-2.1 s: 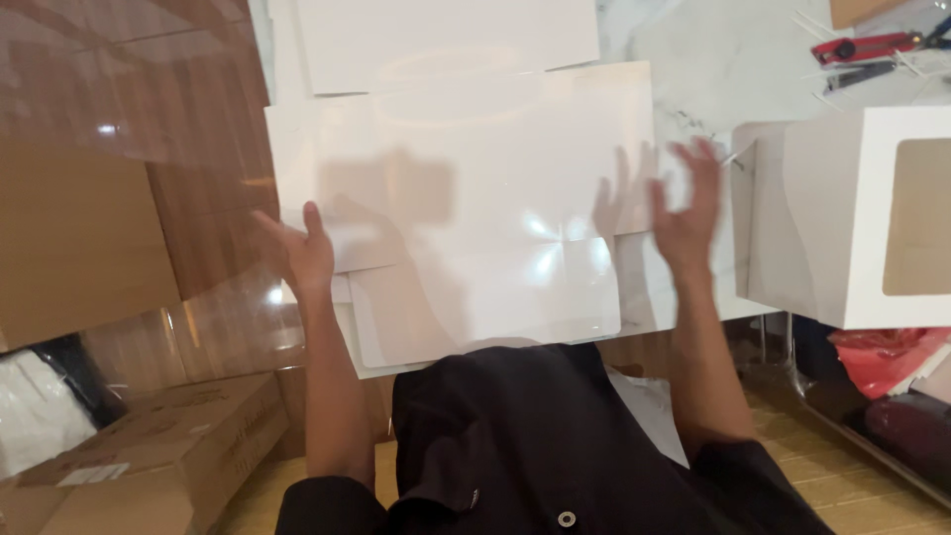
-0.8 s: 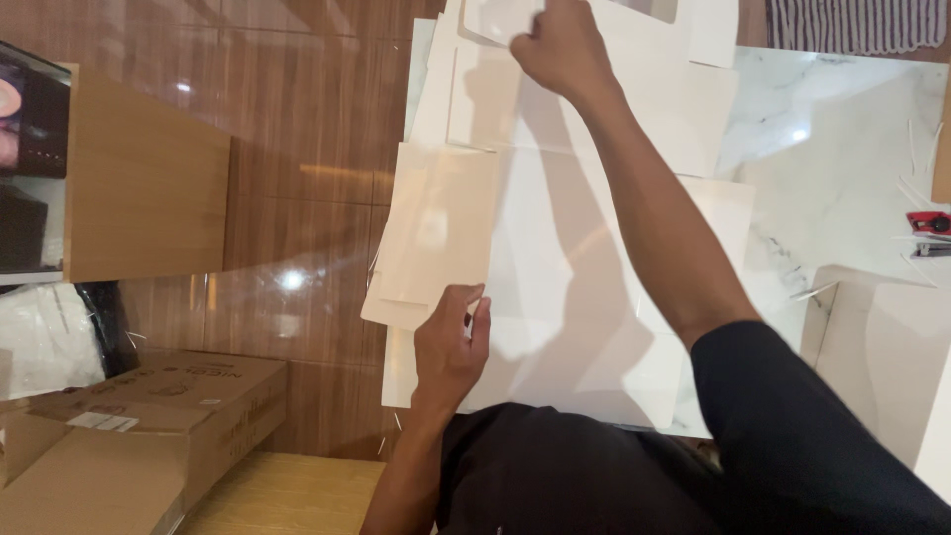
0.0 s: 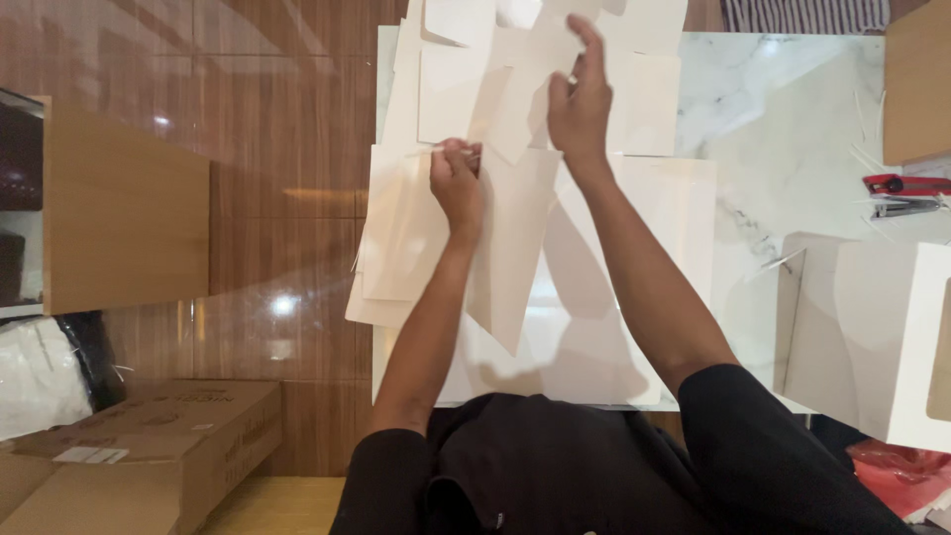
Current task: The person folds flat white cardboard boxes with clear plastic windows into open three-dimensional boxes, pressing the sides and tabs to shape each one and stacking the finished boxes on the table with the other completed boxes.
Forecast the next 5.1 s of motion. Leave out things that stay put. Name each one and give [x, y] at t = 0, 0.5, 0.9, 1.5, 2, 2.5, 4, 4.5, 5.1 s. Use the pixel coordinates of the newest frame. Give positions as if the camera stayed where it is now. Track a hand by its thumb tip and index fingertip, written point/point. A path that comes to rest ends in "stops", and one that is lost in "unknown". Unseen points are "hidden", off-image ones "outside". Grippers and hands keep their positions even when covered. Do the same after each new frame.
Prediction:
white cardboard box with clear window: [572, 223] [572, 222] [575, 223] [574, 211] [577, 203] [576, 205] [566, 208] [548, 219] [543, 213]
left hand: [448, 136]/[464, 136] [547, 217]/[472, 140] [480, 219]/[465, 188] [455, 119]/[461, 127] [471, 113]/[475, 124] [462, 139]/[468, 132] [487, 150]/[478, 128] [572, 149]/[536, 150] [598, 121]/[615, 88]
right hand: [567, 77]/[579, 18] [586, 15]/outside [569, 64]/[575, 44] [493, 142]/[486, 119] [493, 127]/[490, 121] [507, 121]/[498, 116] [491, 159]/[491, 147] [654, 163]/[669, 148] [672, 186]/[726, 165]

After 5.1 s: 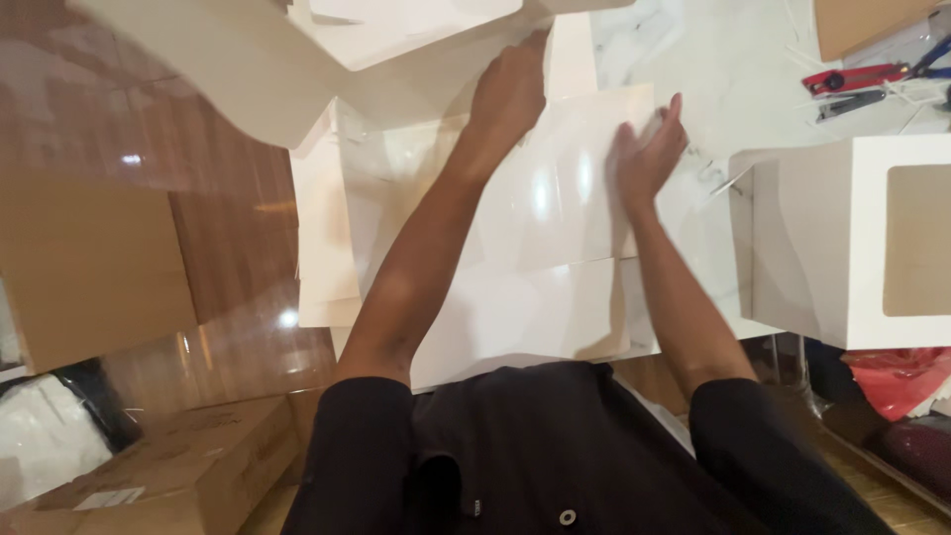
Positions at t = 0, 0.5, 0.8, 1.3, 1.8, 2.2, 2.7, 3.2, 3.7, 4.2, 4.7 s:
white cardboard box with clear window: [498, 178] [472, 179] [474, 196] [469, 206] [474, 209] [474, 209] [473, 213] [488, 209] [484, 207] [500, 210] [499, 210]
left hand: [529, 72]/[539, 33] [548, 91]/[543, 79] [545, 71]/[550, 70] [547, 86]/[559, 88] [548, 98]/[554, 90] [553, 94]/[547, 90] [550, 93]/[549, 94] [552, 100]/[558, 101] [556, 103]/[557, 98] [563, 99]/[568, 90] [565, 100]/[584, 94]
right hand: [622, 125]/[671, 92] [597, 80]/[602, 85] [580, 91]/[583, 83] [592, 81]/[581, 87] [586, 95]/[588, 100] [594, 88]/[583, 88] [599, 80]/[585, 90] [591, 102]/[595, 100] [586, 100]/[587, 87] [598, 123]/[596, 104] [598, 130]/[606, 103]

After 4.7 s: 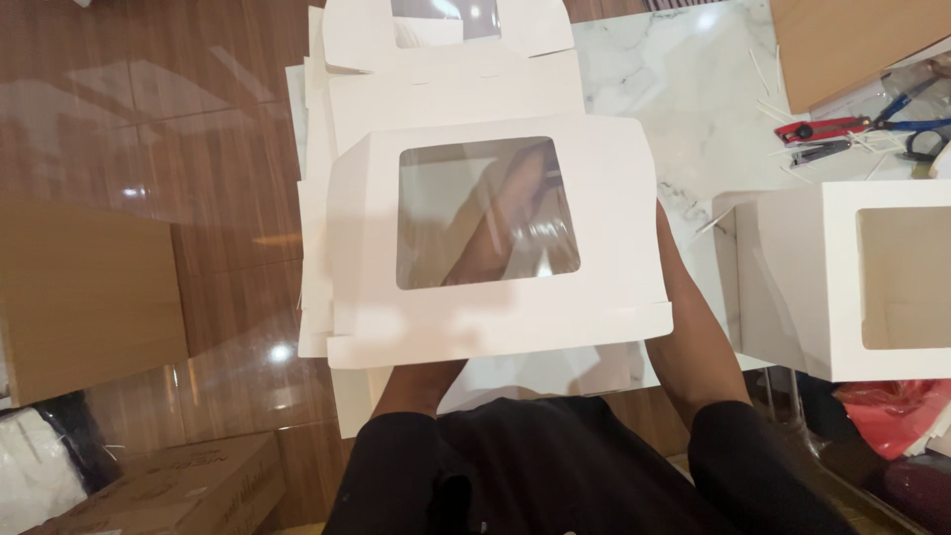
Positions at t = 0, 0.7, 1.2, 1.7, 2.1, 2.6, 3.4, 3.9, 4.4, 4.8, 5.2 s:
white cardboard box with clear window: [495, 245] [487, 234] [481, 210] [491, 212] [495, 208] [497, 223] stops
left hand: [557, 144]/[575, 139] [357, 219]/[326, 186] [242, 28]/outside outside outside [415, 60]/[405, 14] [354, 73]/[384, 49] [409, 112]/[413, 85] [402, 112]/[408, 96] [419, 117]/[418, 108] [414, 125]/[417, 109]
right hand: [589, 172]/[596, 147] [623, 131]/[645, 87] [622, 11]/outside outside outside [400, 0]/outside [426, 63]/[423, 62] [443, 89]/[437, 75] [434, 101]/[431, 73] [459, 87]/[449, 67] [447, 105]/[432, 90]

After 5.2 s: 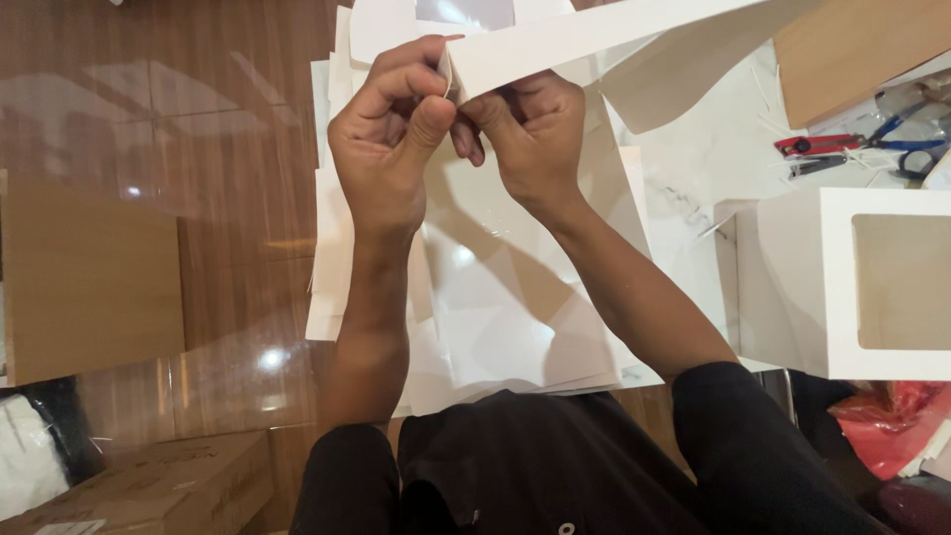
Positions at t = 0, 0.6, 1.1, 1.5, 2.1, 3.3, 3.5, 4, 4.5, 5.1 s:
white cardboard box with clear window: [513, 201] [516, 198] [512, 196] [498, 197] [496, 189] [491, 206] [487, 201] [490, 197] [484, 197] [477, 201]
left hand: [442, 105]/[444, 92] [449, 110]/[441, 104] [422, 76]/[399, 58] [460, 29]/outside [518, 50]/outside [600, 118]/[625, 93] [633, 205]/[627, 189] [620, 135]/[601, 87] [596, 122]/[589, 94] [590, 121]/[580, 87]
right hand: [471, 92]/[457, 78] [472, 90]/[455, 92] [461, 136]/[454, 88] [694, 39]/outside [694, 38]/[667, 36] [651, 85]/[625, 83] [672, 62]/[644, 58] [651, 85]/[660, 71] [628, 100]/[633, 68] [613, 98]/[611, 73]

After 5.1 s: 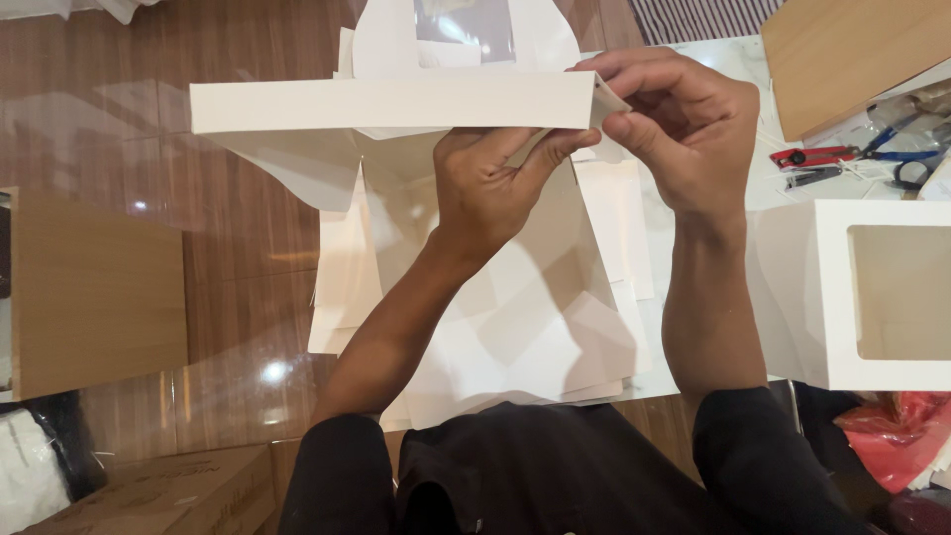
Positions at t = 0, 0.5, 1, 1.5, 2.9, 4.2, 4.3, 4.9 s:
white cardboard box with clear window: [475, 215] [473, 221] [474, 220] [477, 220] [495, 204] [500, 202] [495, 212] [500, 227]
left hand: [586, 137]/[575, 105] [592, 158]/[586, 136] [585, 161]/[577, 129] [565, 147]/[566, 122] [669, 76]/[655, 46] [455, 395]/[465, 365] [454, 391]/[466, 365] [444, 365]/[437, 354]
right hand: [607, 115]/[605, 91] [616, 164]/[610, 116] [606, 152]/[611, 124] [598, 150]/[601, 136] [722, 71]/outside [564, 388]/[561, 344] [565, 384]/[555, 345] [606, 332]/[599, 316]

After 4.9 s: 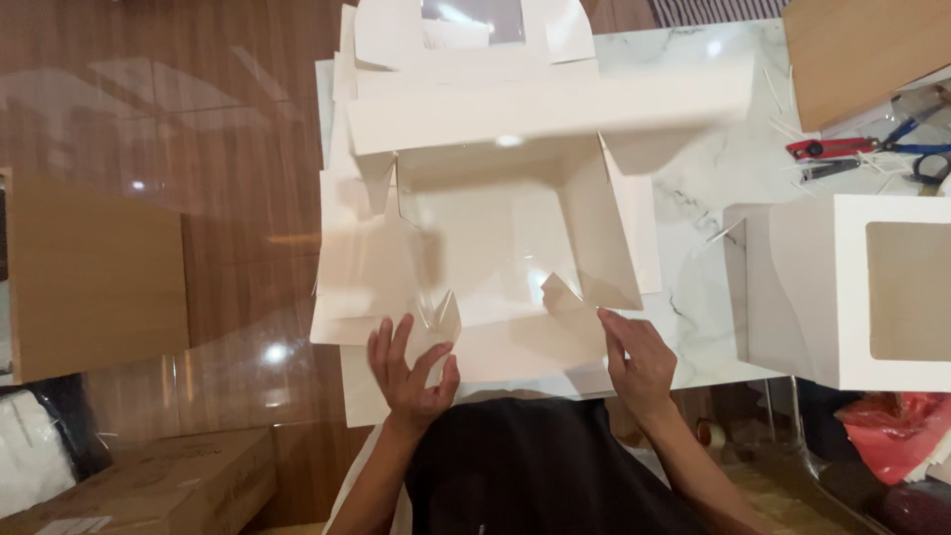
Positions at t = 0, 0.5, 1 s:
white cardboard box with clear window: [505, 215] [515, 206] [540, 206]
left hand: [447, 355]/[440, 344] [484, 345]/[447, 287] [477, 312]/[392, 250]
right hand: [611, 324]/[605, 308] [672, 181]/[723, 132] [679, 171]/[673, 146]

